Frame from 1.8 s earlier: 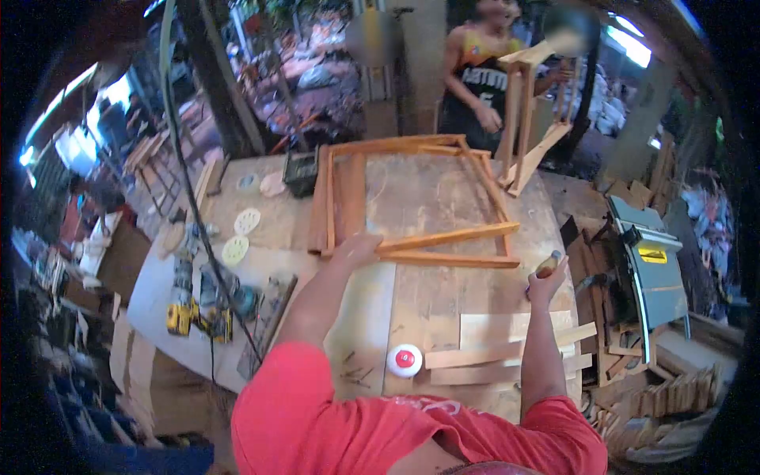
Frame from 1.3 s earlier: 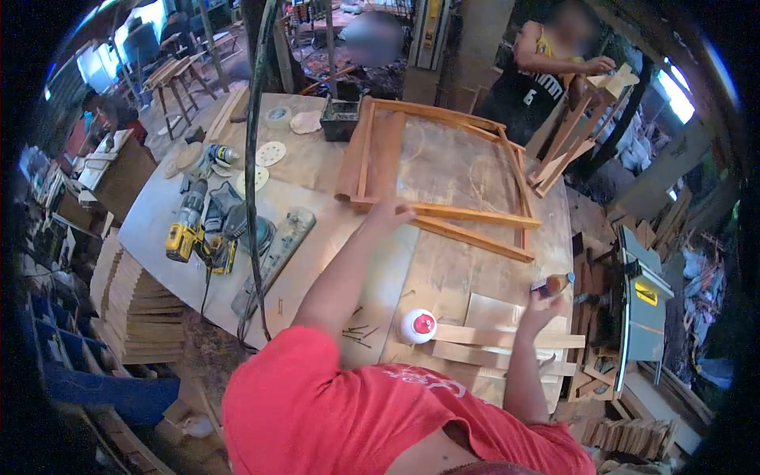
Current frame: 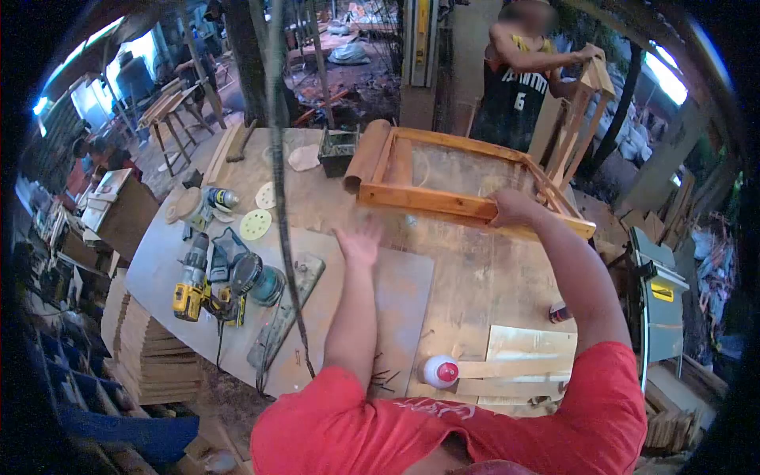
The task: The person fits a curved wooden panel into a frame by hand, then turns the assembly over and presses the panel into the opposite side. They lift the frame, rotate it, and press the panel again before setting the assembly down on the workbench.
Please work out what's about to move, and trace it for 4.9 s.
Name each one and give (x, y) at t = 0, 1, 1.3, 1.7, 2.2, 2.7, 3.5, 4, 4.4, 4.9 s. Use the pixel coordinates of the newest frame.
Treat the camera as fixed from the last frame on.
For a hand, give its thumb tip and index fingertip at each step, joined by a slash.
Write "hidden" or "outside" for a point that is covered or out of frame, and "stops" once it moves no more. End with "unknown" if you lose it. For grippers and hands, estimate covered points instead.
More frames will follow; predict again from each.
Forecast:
wooden folding frame with curved brown panel: (457, 180) (447, 211) (437, 213) (457, 184) (614, 367) outside (109, 384) (111, 290) (144, 254) (160, 245)
left hand: (332, 224)/(358, 216) (361, 234)/(353, 222) (350, 251)/(343, 234) (315, 259)/(333, 230) (439, 414)/(492, 341) outside/(265, 434) (110, 434)/(119, 424) (75, 328)/(84, 327) (110, 268)/(121, 269) (124, 256)/(133, 257)
right hand: (491, 226)/(491, 209) (528, 254)/(534, 259) (530, 240)/(528, 251) (603, 225)/(604, 231) (651, 454)/(654, 443) outside (165, 402)/(177, 398) (182, 318)/(190, 321) (198, 292)/(204, 295) (212, 292)/(224, 300)

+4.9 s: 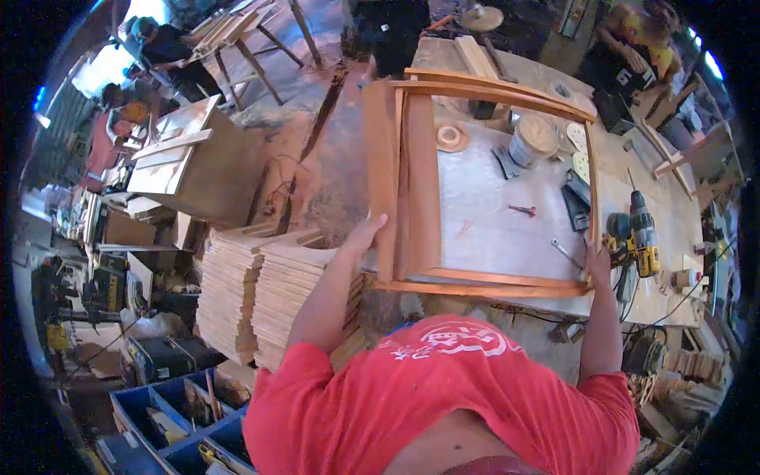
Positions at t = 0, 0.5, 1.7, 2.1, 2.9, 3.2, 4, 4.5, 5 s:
wooden folding frame with curved brown panel: (481, 188) (483, 187) (467, 177) (464, 170) (450, 161) (441, 168) (493, 166) (498, 158) (520, 148)
left hand: (382, 214)/(387, 212) (377, 162)/(373, 154) (398, 110)/(403, 112) (398, 107)/(406, 108) (400, 90)/(405, 89) (383, 88)/(394, 81) (401, 68)/(414, 71) (407, 67)/(419, 79) (411, 56)/(418, 53)
right hand: (591, 243)/(593, 248) (590, 245)/(598, 251) (408, 107)/(415, 112) (416, 109)/(420, 112) (381, 89)/(407, 86) (369, 71)/(397, 81) (394, 67)/(416, 52) (403, 62)/(422, 47) (451, 73)/(451, 73)

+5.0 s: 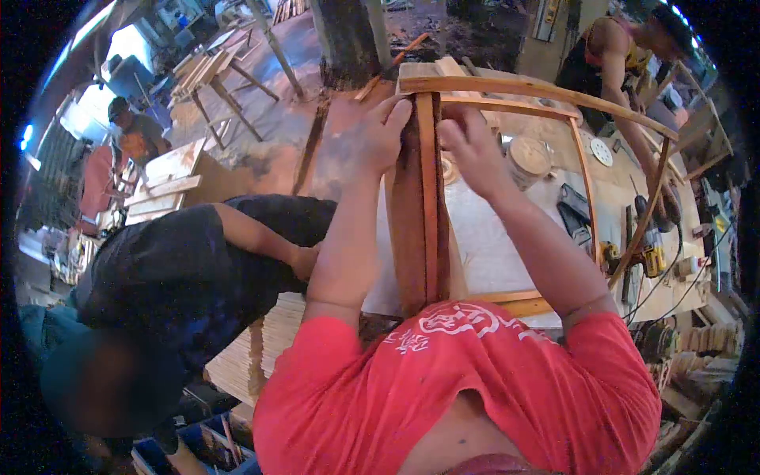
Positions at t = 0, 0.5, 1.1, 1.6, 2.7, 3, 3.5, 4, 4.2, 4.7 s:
wooden folding frame with curved brown panel: (520, 190) (538, 194) (545, 197) (558, 202) (543, 210) (537, 201) (551, 201) (555, 203) (550, 201) (543, 196)
left hand: (400, 101)/(406, 94) (441, 75)/(422, 80) (419, 69)/(424, 79) (433, 57)/(426, 71) (493, 82)/(442, 79) (483, 79)/(434, 84) (487, 77)/(443, 83) (485, 81)/(439, 78) stops
right hand: (445, 120)/(444, 117) (440, 97)/(430, 104) (422, 105)/(405, 112) (446, 128)/(434, 118) (433, 105)/(411, 111) (402, 115)/(395, 109) (437, 189)/(438, 194) (444, 162)/(427, 164) (442, 162)/(421, 172) (439, 158)/(424, 174)

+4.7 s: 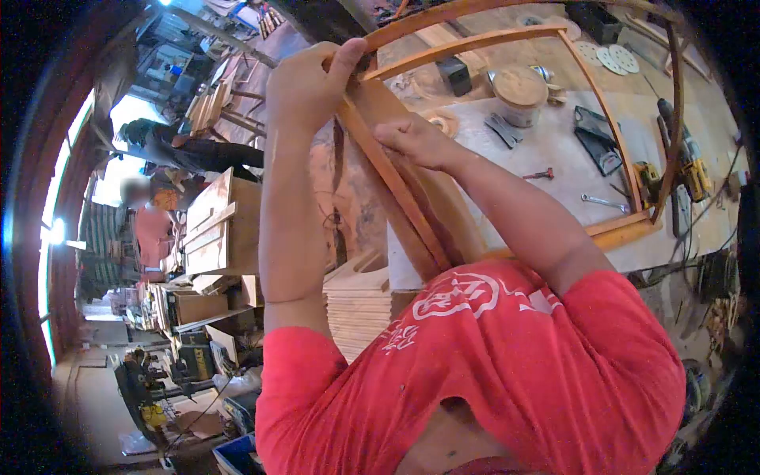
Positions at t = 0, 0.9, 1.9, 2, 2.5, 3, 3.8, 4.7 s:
wooden folding frame with curved brown panel: (511, 131) (471, 145) (435, 156) (427, 153) (412, 155) (410, 146) (406, 161) (456, 164)
left hand: (361, 44)/(340, 60) (352, 102)/(348, 102) (345, 90)/(362, 86) (341, 89)/(358, 83) (329, 92)/(349, 88) (338, 89)/(358, 86) (318, 114)/(306, 102) (331, 122)/(335, 100)
right hand: (373, 133)/(373, 151) (400, 115)/(392, 125) (289, 82)/(313, 72) (288, 89)/(319, 67) (296, 86)/(319, 69) (301, 83)/(321, 68) (305, 74)/(322, 59) (310, 87)/(317, 66)

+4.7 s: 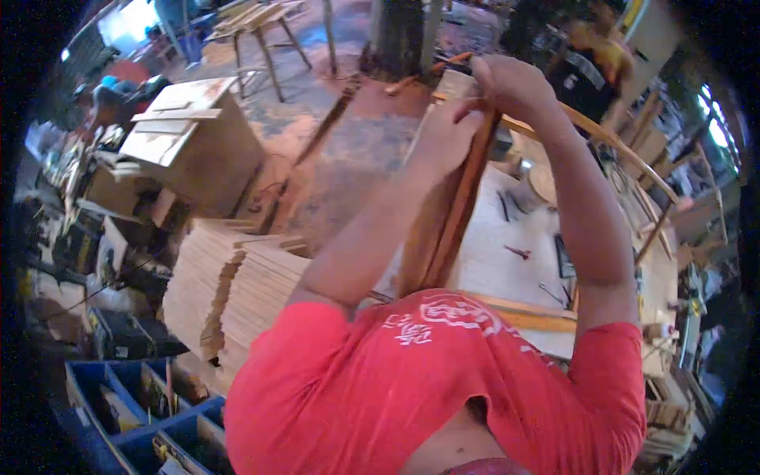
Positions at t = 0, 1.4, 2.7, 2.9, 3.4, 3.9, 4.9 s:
wooden folding frame with curved brown panel: (534, 208) (512, 195) (531, 210) (526, 207) (499, 211) (486, 221) (482, 220)
left hand: (480, 116)/(485, 104) (484, 114)/(489, 94) (476, 96)/(467, 100) (450, 140)/(439, 123) (436, 225)/(426, 227) (436, 226)/(434, 227) (441, 225)/(437, 228)
right hand: (476, 79)/(487, 71) (480, 60)/(486, 73) (479, 63)/(489, 77) (472, 63)/(488, 77) (452, 83)/(477, 85) (459, 80)/(476, 82) (459, 74)/(479, 80)

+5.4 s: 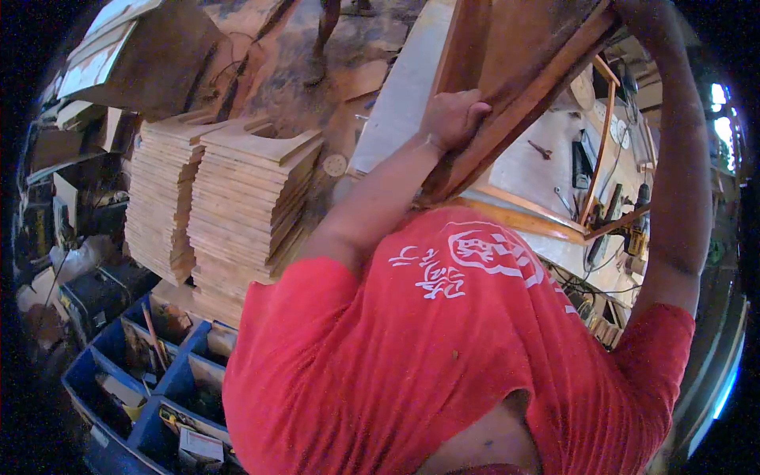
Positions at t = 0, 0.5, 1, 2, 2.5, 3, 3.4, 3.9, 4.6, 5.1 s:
wooden folding frame with curved brown panel: (560, 113) (565, 118) (594, 130) (582, 105) (599, 115) (610, 128) (606, 107) (591, 93) (578, 113) (599, 133)
left hand: (489, 106)/(477, 105) (465, 131)/(450, 127) (549, 72)/(525, 68) (535, 58)/(530, 67) (563, 2)/(553, 8) outside outside outside outside outside

